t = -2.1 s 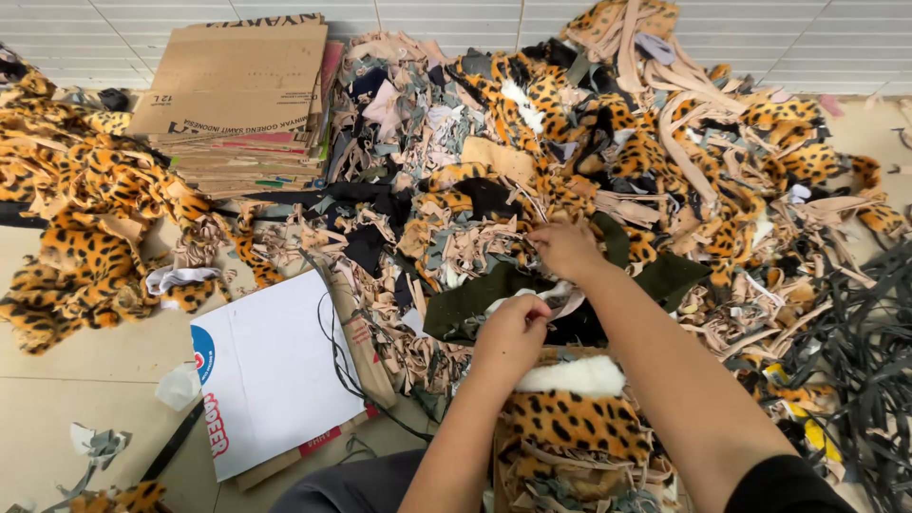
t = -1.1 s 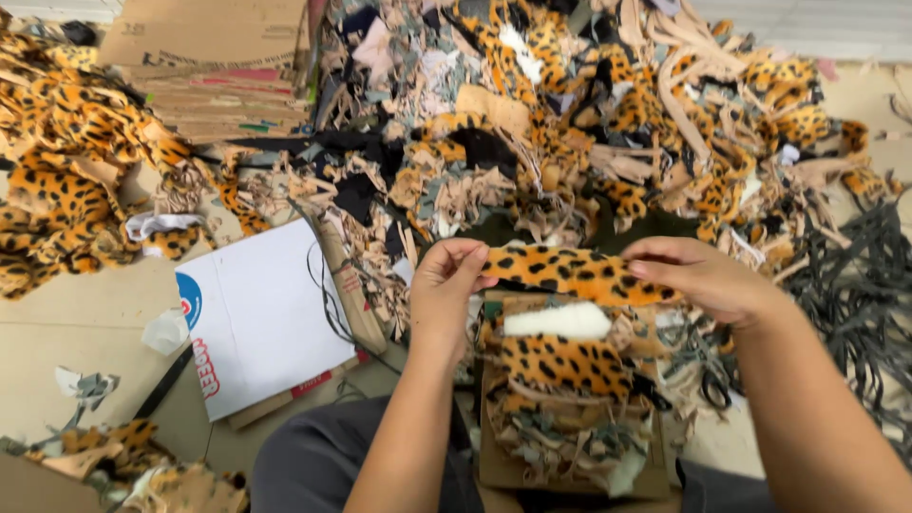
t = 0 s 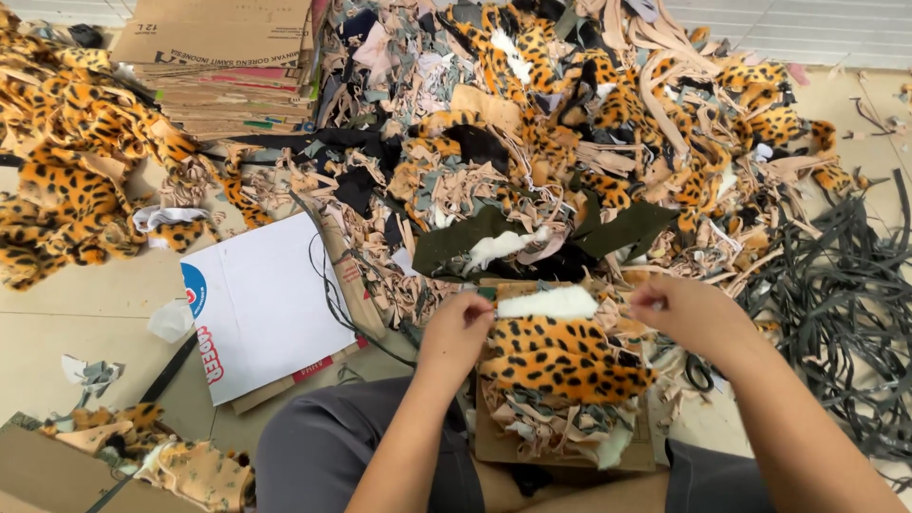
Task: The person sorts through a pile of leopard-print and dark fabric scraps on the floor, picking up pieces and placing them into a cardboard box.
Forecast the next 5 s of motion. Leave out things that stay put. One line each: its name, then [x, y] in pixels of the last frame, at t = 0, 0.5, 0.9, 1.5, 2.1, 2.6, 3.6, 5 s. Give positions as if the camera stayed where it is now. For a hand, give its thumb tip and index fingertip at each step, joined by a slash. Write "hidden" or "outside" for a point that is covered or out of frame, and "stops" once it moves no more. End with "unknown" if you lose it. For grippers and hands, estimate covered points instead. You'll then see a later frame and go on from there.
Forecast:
black fabric scrap: [475, 144] [475, 144] [542, 145] [617, 360] [582, 392] [556, 415] [559, 427] [559, 427]
left hand: [492, 319]/[494, 312] [510, 250]/[516, 246] [496, 205]/[526, 216] [636, 376]/[623, 371] [557, 398]/[553, 375] [510, 421]/[525, 408] [549, 250]/[549, 240] [704, 269]/[670, 300]
right hand: [630, 324]/[630, 316] [499, 168]/[492, 158] [552, 125]/[562, 132] [640, 342]/[620, 312] [658, 384]/[647, 382] [604, 437]/[589, 412] [547, 239]/[544, 234] [702, 258]/[689, 215]

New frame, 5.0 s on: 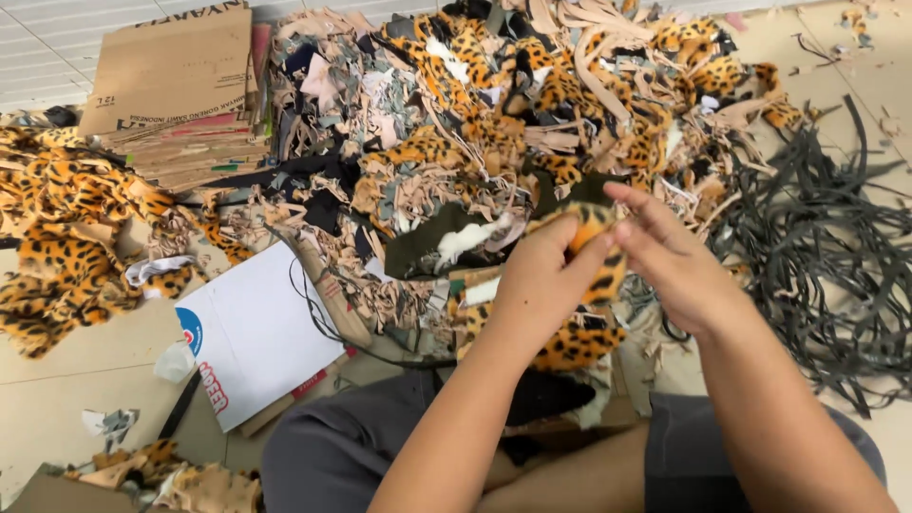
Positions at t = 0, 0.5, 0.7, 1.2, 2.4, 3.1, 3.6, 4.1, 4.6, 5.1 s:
large angular leopard-print scrap: [596, 248] [628, 344] [623, 344] [614, 361] [589, 363] [547, 354] stops
white cardboard sheet: [259, 332] [259, 332] [259, 332] [259, 332] [259, 332] [259, 332] [259, 332] [259, 332] [268, 325] [196, 307]
left hand: [615, 234]/[593, 268] [563, 371]/[565, 364] [570, 357]/[576, 350] [552, 371]/[553, 373] [522, 407]/[517, 381] [536, 337]/[524, 300] [532, 335]/[521, 300] [288, 344]/[284, 329] [257, 377]/[220, 409] [68, 411]/[33, 379]
right hand: [617, 224]/[608, 185] [661, 278]/[634, 256] [622, 306]/[614, 259] [631, 336]/[595, 291] [615, 379]/[616, 367] [544, 336]/[544, 295] [539, 328]/[540, 292] [326, 362]/[316, 354] [326, 336]/[335, 311] [324, 271]/[314, 290]

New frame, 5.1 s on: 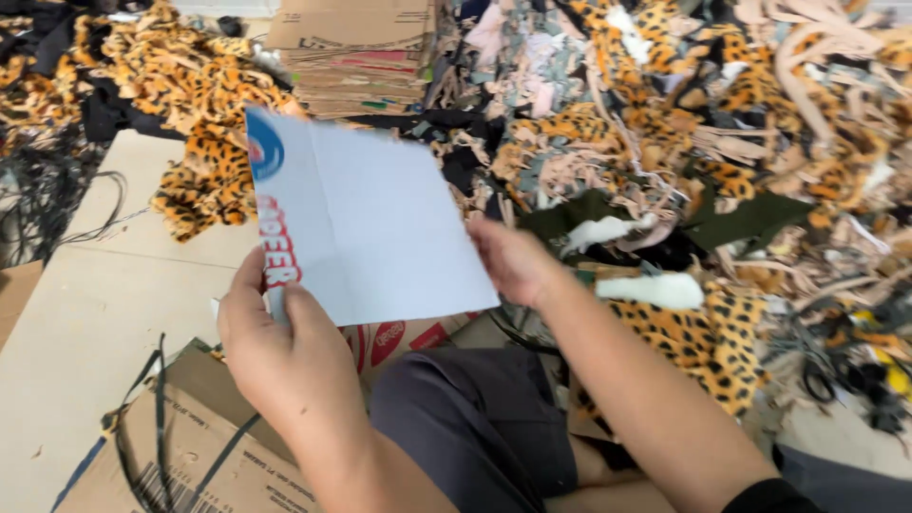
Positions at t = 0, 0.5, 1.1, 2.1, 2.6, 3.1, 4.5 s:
white cardboard sheet: [368, 225] [699, 323] [668, 358] [681, 361] [652, 356] [662, 366] [662, 359]
left hand: [279, 291]/[252, 254] [615, 384]/[601, 310] [586, 342]/[559, 327] [659, 360]/[618, 274] [655, 421]/[656, 328] [671, 382]/[650, 328] [582, 187]/[572, 198]
right hand: [470, 221]/[453, 237] [808, 325]/[785, 297] [779, 347]/[765, 329] [760, 358]/[767, 301] [695, 410]/[688, 325] [706, 406]/[696, 329] [620, 136]/[624, 126]

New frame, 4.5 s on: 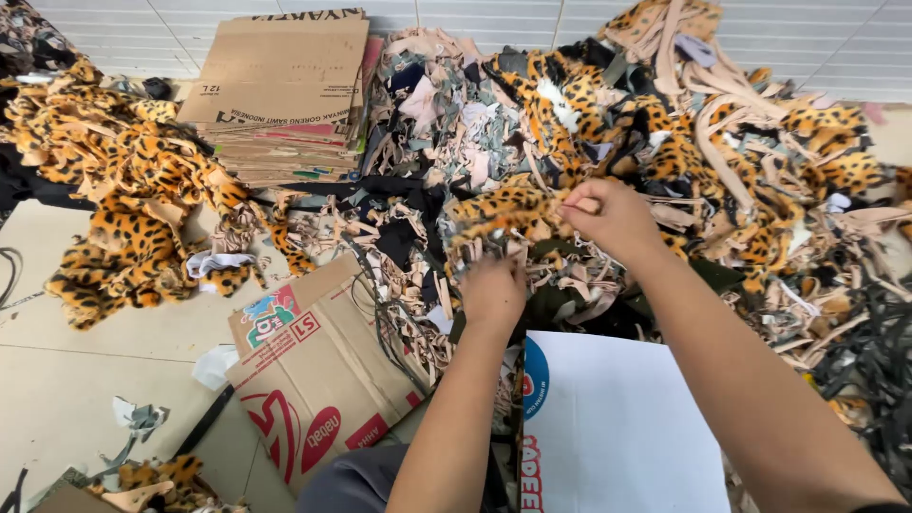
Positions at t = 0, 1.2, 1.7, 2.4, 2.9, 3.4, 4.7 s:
wide leopard-print scrap with tan backing: [509, 211] [536, 208] [659, 401] [620, 405] [623, 386] [614, 379] [630, 396]
left hand: [523, 268]/[515, 275] [539, 240]/[496, 191] [661, 380]/[654, 358] [542, 377]/[531, 381] [553, 377]/[566, 356] [549, 372]/[552, 337] [580, 410]/[595, 379]
right hand: [556, 219]/[559, 208] [562, 212]/[567, 187] [655, 428]/[678, 343] [673, 399]/[679, 397] [676, 397]/[652, 373] [671, 391]/[649, 362] [678, 406]/[660, 385]

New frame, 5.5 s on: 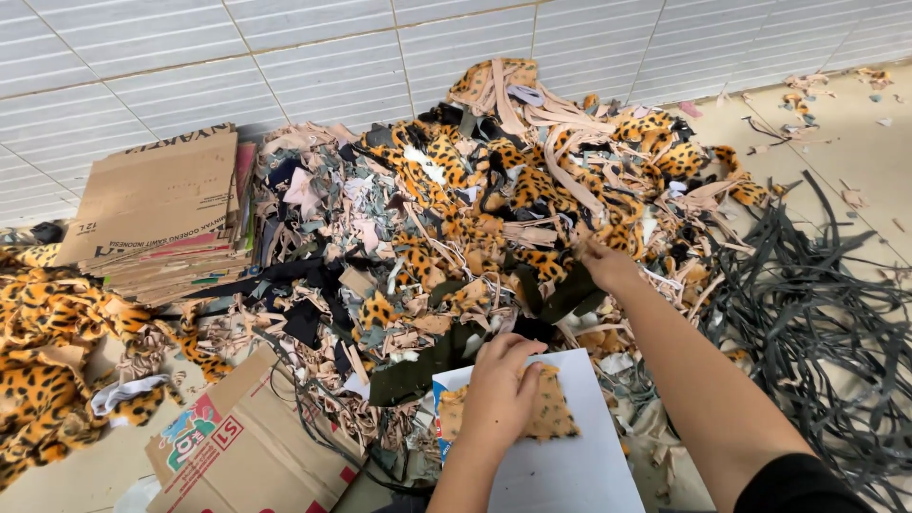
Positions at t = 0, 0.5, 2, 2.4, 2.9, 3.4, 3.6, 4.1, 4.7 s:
wide leopard-print scrap with tan backing: [533, 403] [519, 406] [487, 407] [493, 407] [489, 408] [486, 405] [495, 410] stops
small leopard-print scrap with tan backing: [584, 242] [564, 272] [579, 416] stops
rectangular leopard-print scrap with tan backing: hidden hidden hidden hidden [625, 266] [605, 246] [589, 299] [579, 430] [552, 472]
left hand: [535, 364]/[545, 347] [534, 332]/[535, 325] [555, 419]/[549, 382] [557, 417]/[556, 390] [556, 397]/[569, 372] [563, 363]/[572, 345] [561, 337]/[531, 311] [611, 458]/[567, 395] [507, 466]/[513, 450]
right hand: [583, 251]/[586, 240] [578, 264]/[575, 257] [591, 400]/[581, 386] [601, 334]/[590, 315] [620, 288]/[616, 284] [611, 247]/[607, 241] [616, 302]/[610, 278] [568, 422]/[561, 392] [588, 460]/[573, 419]

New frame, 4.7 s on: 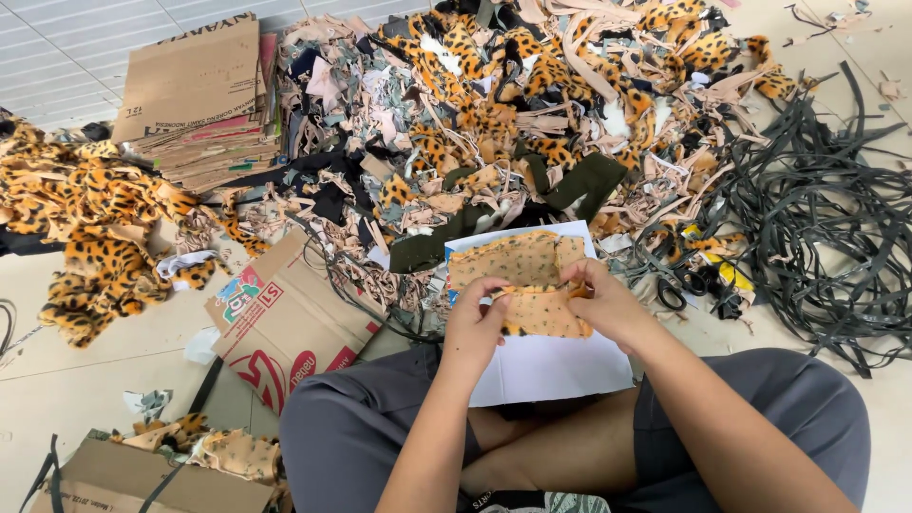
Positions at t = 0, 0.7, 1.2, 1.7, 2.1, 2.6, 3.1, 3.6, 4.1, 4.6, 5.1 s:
rectangular leopard-print scrap with tan backing: [543, 312] [523, 314] [521, 314] [535, 314] stops
white fur scrap: [616, 118] [616, 118] [616, 118] [616, 118] [611, 111] [600, 111] [562, 270] [550, 347] [527, 361] [530, 361] [550, 356]
small beige fabric scrap: hidden hidden hidden hidden hidden hidden hidden hidden [579, 379] [579, 379] [604, 379]
left hand: [503, 299]/[509, 288] [476, 316]/[477, 305] [473, 310]/[469, 296] [555, 234]/[548, 222] [585, 185]/[588, 177] [595, 169]/[582, 138] [547, 297]/[532, 265] [501, 358]/[500, 346] [476, 360]/[466, 356] [467, 357]/[460, 344] [520, 378]/[530, 369]
right hand: [575, 307]/[565, 276] [563, 302]/[566, 299] [566, 304]/[576, 299] [610, 185]/[608, 178] [604, 149]/[601, 138] [612, 140]/[620, 127] [604, 274]/[592, 256] [611, 341]/[591, 332] [584, 361]/[590, 346] [600, 352]/[605, 337] [624, 396]/[638, 389]

